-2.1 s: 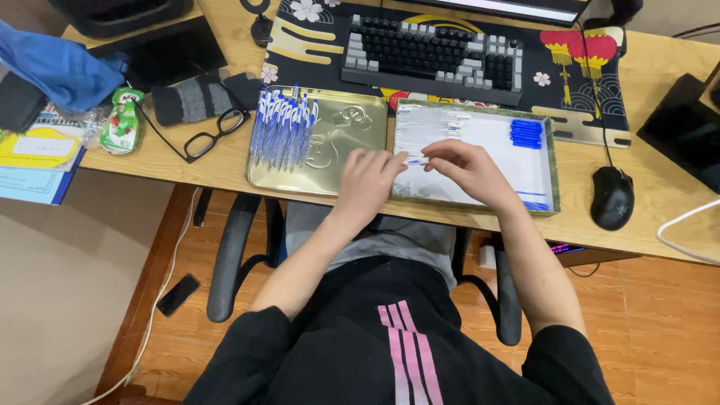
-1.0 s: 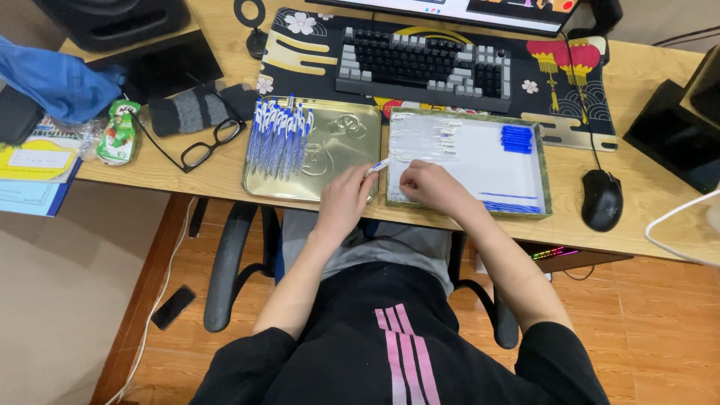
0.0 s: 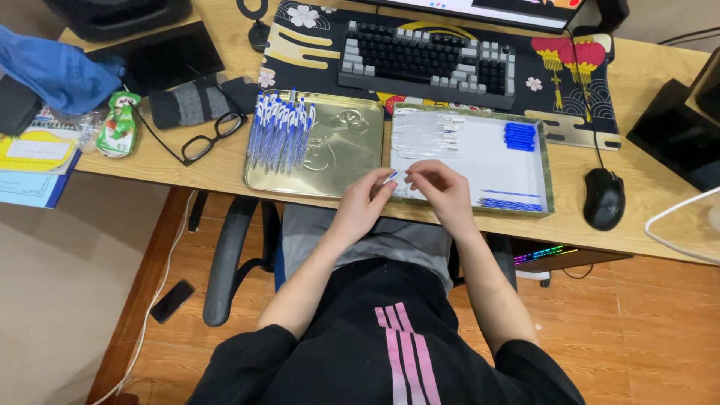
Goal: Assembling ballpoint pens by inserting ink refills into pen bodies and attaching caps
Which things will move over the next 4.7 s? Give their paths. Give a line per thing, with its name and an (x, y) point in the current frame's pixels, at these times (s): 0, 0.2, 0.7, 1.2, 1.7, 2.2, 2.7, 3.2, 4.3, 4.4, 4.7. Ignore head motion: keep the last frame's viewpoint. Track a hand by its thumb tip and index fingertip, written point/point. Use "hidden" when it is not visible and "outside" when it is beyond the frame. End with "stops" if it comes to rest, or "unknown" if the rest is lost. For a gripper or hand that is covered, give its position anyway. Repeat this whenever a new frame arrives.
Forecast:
clear pen body with white clip: (385, 181) (391, 186) (393, 184) (396, 188) (392, 188) (390, 182) (402, 204) (398, 199) (388, 192) stops
thin blue ink refill: hidden hidden hidden hidden (508, 202) (514, 189) (450, 203) (440, 187) hidden hidden hidden
left hand: (394, 183)/(396, 173) (396, 190)/(399, 179) (397, 189)/(402, 179) (402, 193)/(406, 182) (399, 194)/(403, 182) (394, 189)/(397, 179) (408, 213)/(409, 202) (407, 205)/(407, 197) (400, 195)/(399, 185) stops
right hand: (409, 178)/(408, 173) (424, 169)/(422, 164) (426, 171)/(425, 167) (430, 188)/(425, 170) (504, 207)/(504, 202) (505, 190)/(503, 187) (432, 206)/(429, 201) (423, 197)/(419, 193) (460, 157)/(453, 150) (464, 158)/(462, 152) (510, 152)/(512, 148)

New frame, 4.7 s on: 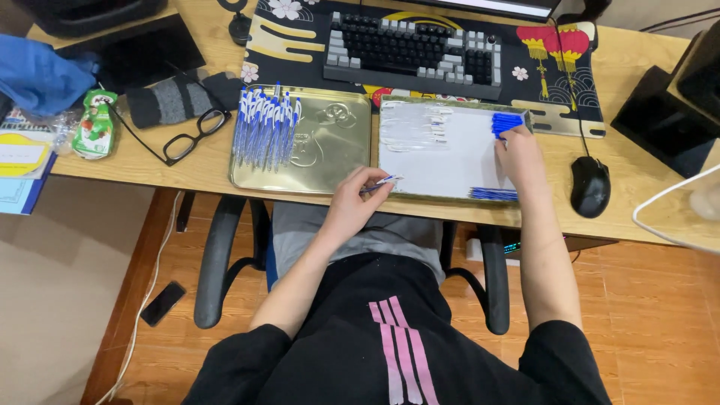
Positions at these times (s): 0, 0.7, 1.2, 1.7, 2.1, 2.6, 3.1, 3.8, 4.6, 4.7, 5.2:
clear pen body with white clip: (377, 185) (380, 181) (381, 191) (381, 196) (380, 197) (382, 195) (383, 196) (391, 185) (393, 181) (392, 181) (379, 178)
blue pen cap: hidden hidden (440, 163) (418, 184) (415, 188) (408, 189) (403, 191) (417, 184) (420, 177) (420, 177) (407, 173)
left hand: (390, 186)/(388, 177) (388, 188)/(390, 169) (394, 194)/(396, 180) (400, 198)/(400, 186) (401, 195)/(402, 186) (401, 196)/(405, 184) (401, 198)/(403, 187) (383, 187)/(392, 180) (381, 184)/(387, 180) (379, 184)/(385, 181) (377, 181)/(380, 171)
right hand: (499, 143)/(500, 138) (496, 154)/(500, 147) (442, 163)/(441, 154) (425, 183)/(427, 174) (419, 187)/(421, 179) (417, 189)/(417, 183) (408, 192)/(408, 185) (424, 182)/(409, 178) (436, 173)/(411, 182) (434, 172)/(409, 182) (434, 173)/(399, 165)

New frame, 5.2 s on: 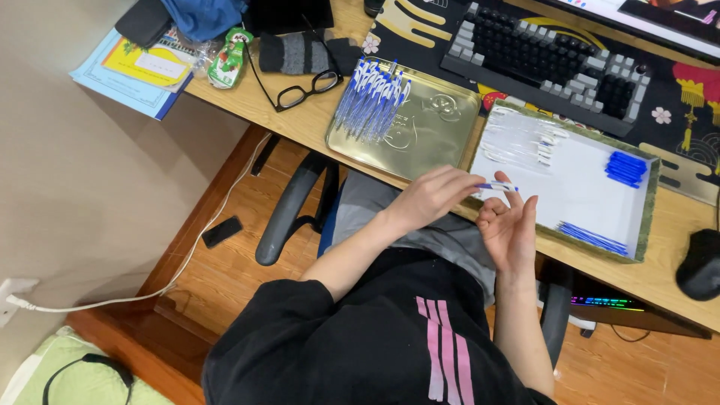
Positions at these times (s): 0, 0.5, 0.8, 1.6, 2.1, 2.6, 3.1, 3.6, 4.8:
clear pen body with white clip: (481, 186) (364, 77) (360, 78) hidden hidden hidden hidden hidden hidden
clear pen body with white clip: hidden hidden hidden (527, 157) (525, 158) (532, 158) (463, 171) (460, 174) (476, 190)
left hand: (477, 188)/(486, 178) (367, 84)/(363, 74) (359, 88)/(356, 80) (407, 116)/(411, 113) (447, 158)/(453, 155) (461, 171)/(467, 169) (471, 170)/(486, 175) (471, 176)/(480, 177) (487, 198)/(488, 185)
right hand: (536, 198)/(497, 178) (613, 204)/(586, 189) (651, 211)/(623, 202) (556, 172)/(556, 165) (543, 178)/(548, 173) (555, 177)/(553, 174) (498, 190)/(492, 180) (482, 194)/(482, 188) (502, 200)/(502, 194)

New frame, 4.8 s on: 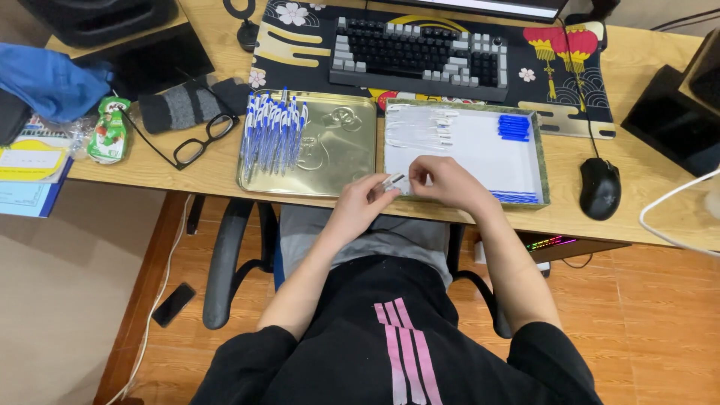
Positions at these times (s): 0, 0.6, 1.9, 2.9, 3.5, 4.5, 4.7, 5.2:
clear pen body with white clip: (385, 186) (391, 191) (388, 187) (385, 185) (392, 199) (393, 200) (393, 199) (385, 196)
thin blue ink refill: hidden hidden (504, 197) (507, 184) (438, 199) (466, 171) (451, 177) hidden
left hand: (395, 190)/(394, 178) (404, 199)/(401, 188) (397, 193)/(395, 187) (392, 192)/(392, 185) (407, 206)/(404, 199) (404, 203)/(402, 193) (404, 202)/(402, 194) (400, 198)/(401, 189)
right hand: (412, 188)/(411, 181) (415, 190)/(412, 185) (494, 193)/(494, 195) (501, 189)/(499, 185) (421, 203)/(416, 200) (453, 178)/(445, 171) (433, 186)/(431, 179) (448, 169)/(445, 158)

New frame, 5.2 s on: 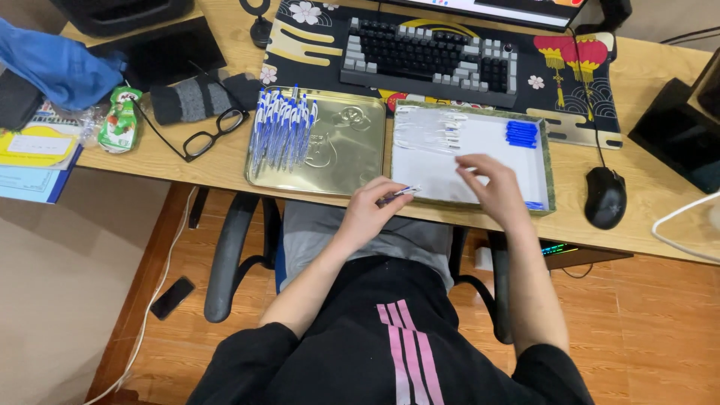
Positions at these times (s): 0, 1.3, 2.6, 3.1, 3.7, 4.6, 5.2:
blue pen cap: hidden (522, 133) (431, 191) (423, 194) (418, 197) (413, 199) (429, 195)
right hand: (458, 171)/(455, 160) (510, 148)/(512, 149) (443, 189)/(442, 181) (431, 195)/(430, 187) (424, 201)/(422, 192) (417, 201)/(411, 193) (411, 201)/(410, 189)

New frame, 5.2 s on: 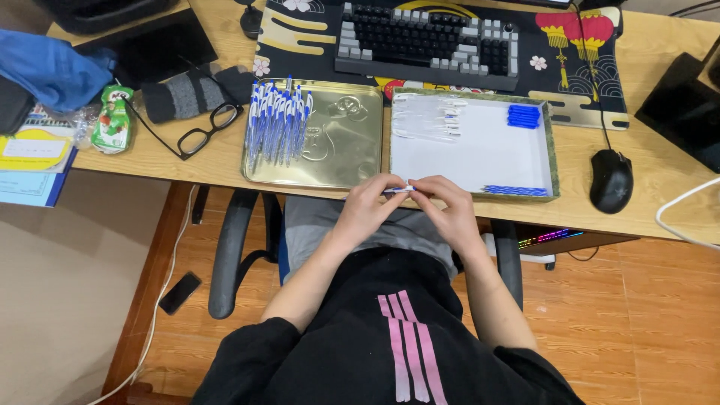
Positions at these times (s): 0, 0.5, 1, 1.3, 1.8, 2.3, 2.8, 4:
clear pen body with white clip: (390, 191) (410, 185) (407, 189) (402, 176) (271, 107) hidden hidden hidden
blue pen cap: (428, 186) (442, 183) (438, 197) (432, 175) hidden hidden hidden hidden
black-framed glasses: (208, 129) (208, 129) (208, 129) (208, 129) (208, 129) (208, 129) (206, 125) (365, 198)
left hand: (405, 193)/(405, 186) (411, 190)/(415, 181) (409, 192)/(413, 182) (399, 181)/(404, 173) (291, 113)/(280, 107) (291, 104)/(276, 105) (218, 144)/(192, 117) (360, 186)/(370, 181)
right hand: (410, 193)/(408, 181) (448, 182)/(424, 174) (444, 194)/(439, 193) (450, 187)/(438, 176) (503, 179)/(492, 173) (484, 186)/(474, 182) (493, 188)/(483, 183) (423, 199)/(425, 179)

